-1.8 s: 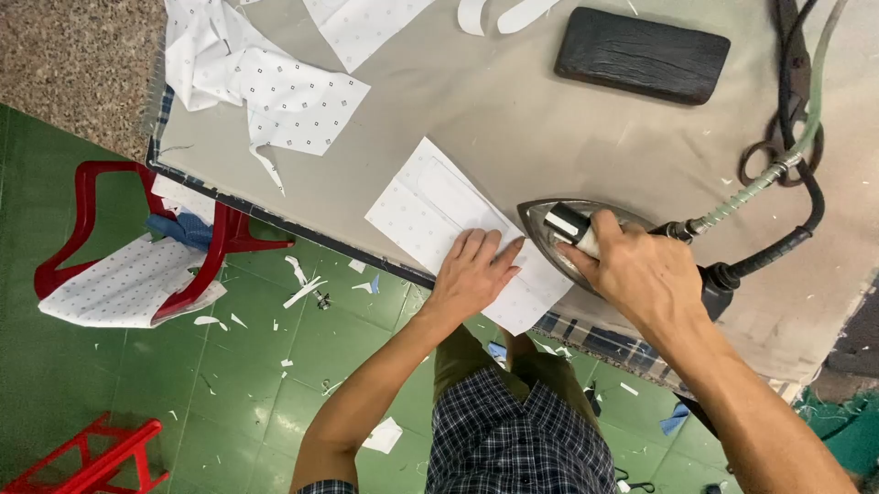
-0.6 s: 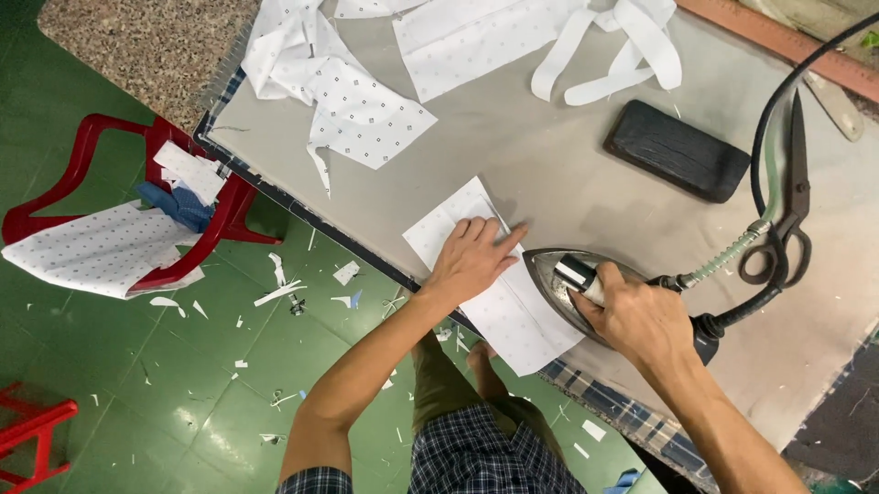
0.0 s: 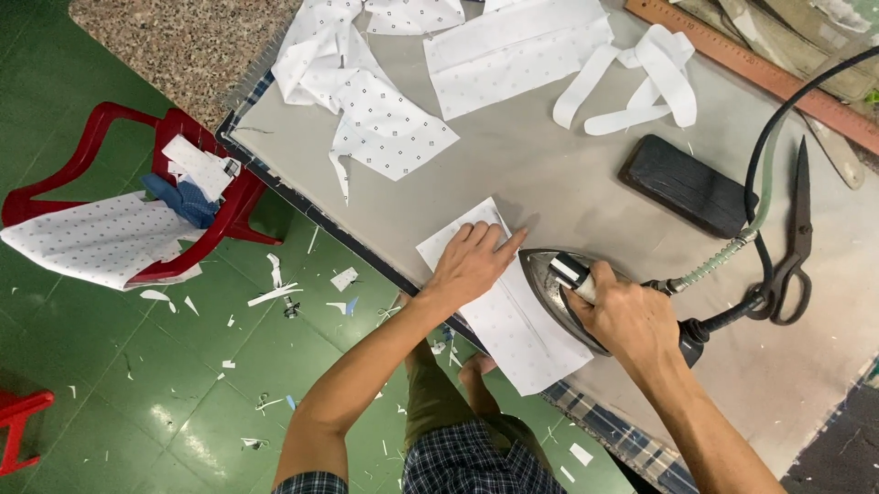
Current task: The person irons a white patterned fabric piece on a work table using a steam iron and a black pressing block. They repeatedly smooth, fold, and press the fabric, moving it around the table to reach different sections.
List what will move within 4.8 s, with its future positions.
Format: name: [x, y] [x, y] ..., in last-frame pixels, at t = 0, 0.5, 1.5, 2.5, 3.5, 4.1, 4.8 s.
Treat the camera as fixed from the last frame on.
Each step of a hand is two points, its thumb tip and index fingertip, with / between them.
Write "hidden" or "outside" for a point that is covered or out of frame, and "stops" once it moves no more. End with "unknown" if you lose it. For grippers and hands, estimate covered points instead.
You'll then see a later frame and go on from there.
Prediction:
steam iron: [591, 301] [576, 285] [552, 252] [545, 246] [547, 248] [544, 248] [540, 249]
black pressing block: [687, 187] [687, 187] [687, 187] [687, 187] hidden [509, 366] [433, 170]
left hand: [513, 253]/[522, 231] [505, 261]/[503, 242] [489, 255]/[491, 220] [653, 331]/[661, 319] unknown
right hand: [571, 299]/[600, 286] [558, 282]/[589, 269] [535, 234]/[570, 227] [516, 220]/[553, 218] [521, 226]/[552, 220] [519, 223]/[555, 214] [513, 226]/[546, 212]

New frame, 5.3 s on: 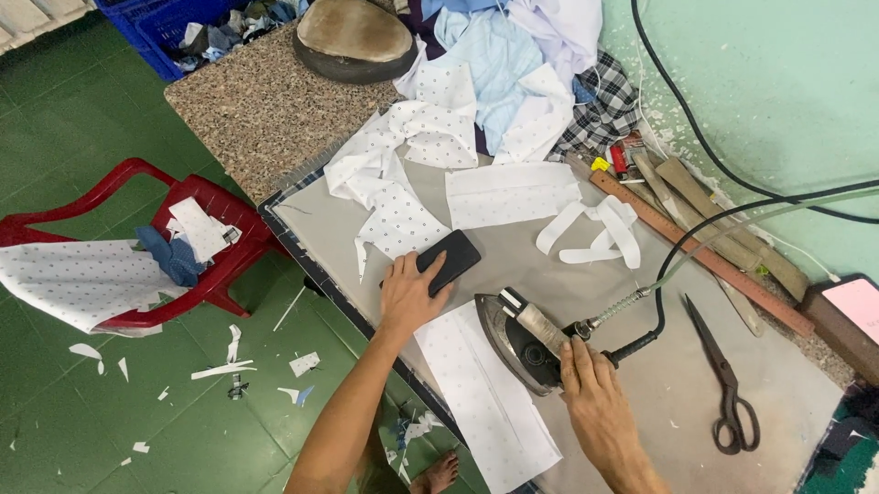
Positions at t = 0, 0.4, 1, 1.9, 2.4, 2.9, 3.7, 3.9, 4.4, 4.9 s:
steam iron: [529, 344] [526, 343] [527, 336] [532, 332] [536, 336] [565, 384] [575, 413] [581, 410] stops
black pressing block: [437, 265] [421, 247] [415, 243] [419, 241] [428, 249] [477, 289] [474, 272] [463, 243] [449, 205] [436, 257]
left hand: [452, 286]/[443, 256] [433, 268]/[425, 239] [427, 259]/[417, 233] [430, 261]/[422, 232] [438, 273]/[437, 242] [474, 311]/[508, 284] [462, 291]/[501, 268] [458, 266]/[482, 235] [452, 231]/[459, 194] [447, 288]/[435, 248]
right hand: [571, 401]/[566, 347] [512, 324]/[532, 306] [514, 323]/[542, 324] [508, 317]/[535, 317] [509, 322]/[532, 320] [538, 364]/[563, 364] [552, 394]/[577, 397] [551, 398]/[578, 399] [545, 394]/[571, 390] [556, 395]/[564, 372]

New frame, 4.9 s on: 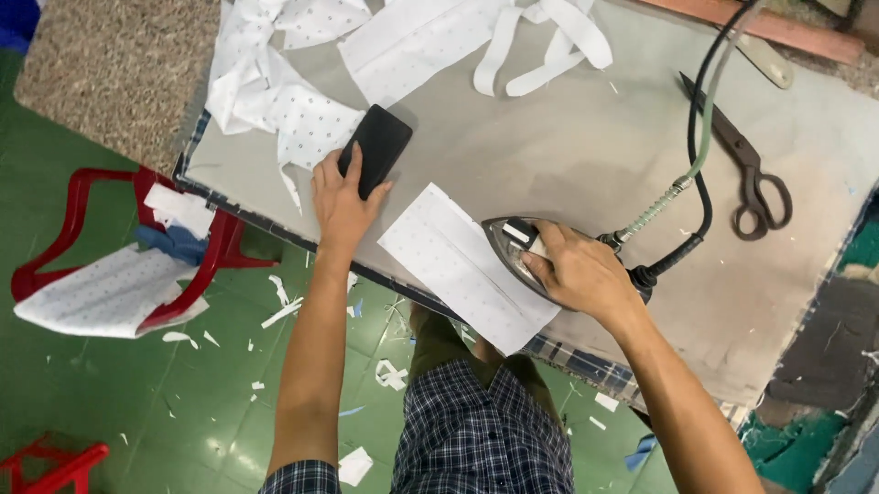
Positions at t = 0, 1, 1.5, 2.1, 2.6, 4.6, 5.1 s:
steam iron: [552, 259] [514, 240] [533, 252] [590, 321] [719, 451] hidden hidden
black pressing block: [371, 154] [351, 176] [356, 177] [480, 229] [647, 361] [723, 244] hidden
rectangular white patterned fabric piece: [467, 269] [467, 269] [467, 269] [467, 269] [467, 269] [457, 36] [397, 23]
rectangular white patterned fabric piece: [419, 44] [419, 44] [419, 44] [419, 44] [419, 44] [419, 44] [401, 15]
left hand: [390, 184]/[358, 146] [392, 199]/[353, 167] [392, 199]/[354, 166] [477, 244]/[490, 203] [578, 347]/[625, 328] [422, 38]/[405, 27] [358, 84]/[366, 83]
right hand: [525, 259]/[534, 228] [492, 229]/[528, 214] [509, 249]/[540, 230] [559, 315]/[590, 308] [710, 427]/[726, 428] unknown

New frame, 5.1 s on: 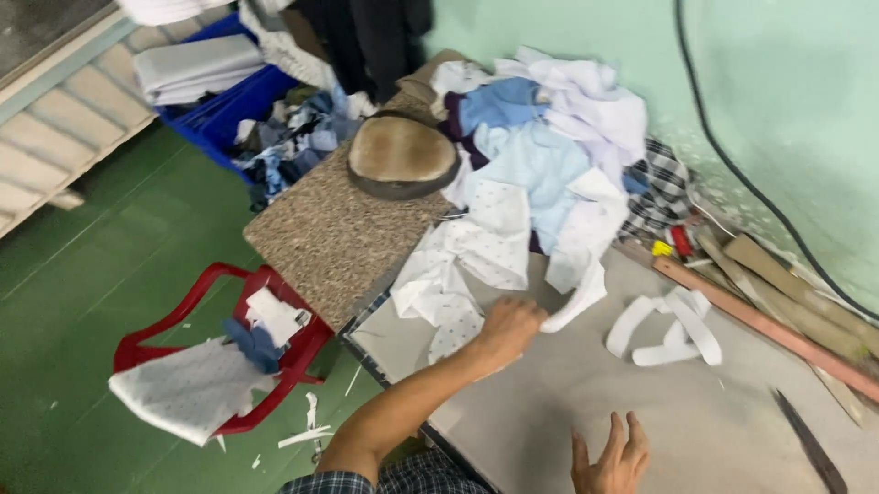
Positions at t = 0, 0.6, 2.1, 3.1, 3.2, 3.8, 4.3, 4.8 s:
black pressing block: hidden hidden hidden [814, 477] [814, 465] [802, 449] stops
rectangular white patterned fabric piece: [574, 302] [276, 427] hidden hidden hidden hidden hidden hidden
rectangular white patterned fabric piece: [577, 296] [290, 422] hidden hidden hidden hidden hidden hidden
long irregular white patterned fabric: [453, 268] [453, 268] [453, 268] [453, 268] [453, 268] [453, 268] outside [579, 426]
left hand: [524, 323]/[531, 325] [226, 428]/[231, 422] [249, 413]/[259, 402] [565, 438]/[558, 394] [564, 439]/[556, 395] [488, 358]/[472, 344] [572, 491]/[605, 473] [439, 321]/[435, 304]
right hand: [574, 431]/[613, 418] [348, 414]/[360, 411] [337, 442]/[343, 410] [752, 427]/[798, 432] [754, 416]/[800, 421] outside/[690, 492] outside outside

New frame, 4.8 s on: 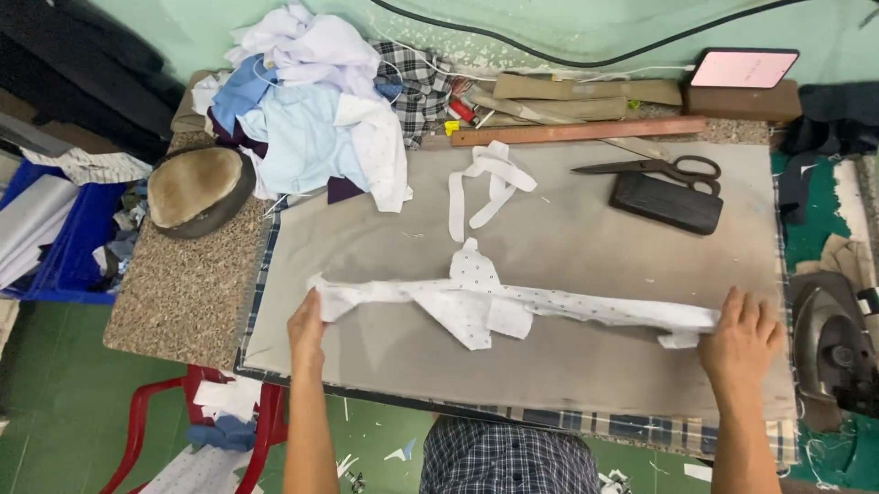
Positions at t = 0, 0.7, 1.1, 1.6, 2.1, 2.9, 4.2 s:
long irregular white patterned fabric: [501, 302] [544, 292] [611, 274] [606, 292] [640, 351] [487, 322] [460, 422]
left hand: [316, 293]/[311, 283] [446, 329]/[444, 309] [428, 304]/[414, 287] [450, 315]/[456, 336] [585, 470]/[575, 451] [351, 325]/[362, 318] [278, 403]/[300, 386]
right hand: [707, 329]/[733, 290] [630, 291]/[617, 283] [612, 294]/[616, 279] [569, 327]/[566, 326] [626, 411]/[611, 378] [605, 326]/[593, 323] [691, 439]/[681, 437]

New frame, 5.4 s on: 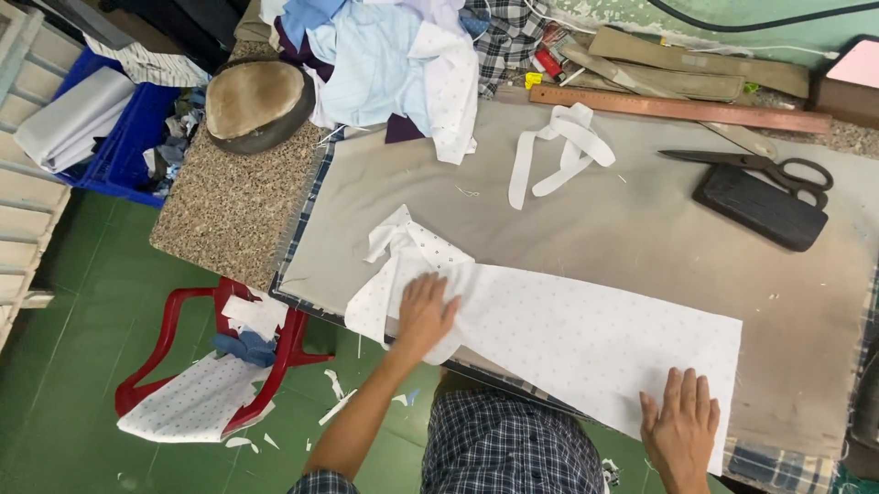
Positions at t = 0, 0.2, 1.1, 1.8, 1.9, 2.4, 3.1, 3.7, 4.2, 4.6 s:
steam iron: outside outside outside outside outside [870, 365] [395, 261] [573, 321] [736, 363] [783, 324]
long irregular white patterned fabric: [543, 329] [544, 323] [500, 325] stops
left hand: [460, 298]/[449, 278] [436, 246]/[429, 214] [432, 282]/[409, 247] [765, 475]/[773, 428] [755, 479]/[769, 436] [528, 341]/[503, 302] [354, 345]/[316, 321] [494, 282]/[473, 243] [493, 280]/[474, 246] [537, 269]/[517, 232]
right hand: [643, 398]/[674, 369] [641, 372]/[670, 344] [619, 377]/[644, 347] outside outside [875, 349]/outside [352, 252]/[385, 231] [559, 287]/[586, 304] [743, 329]/[760, 348] [788, 285]/[811, 305]

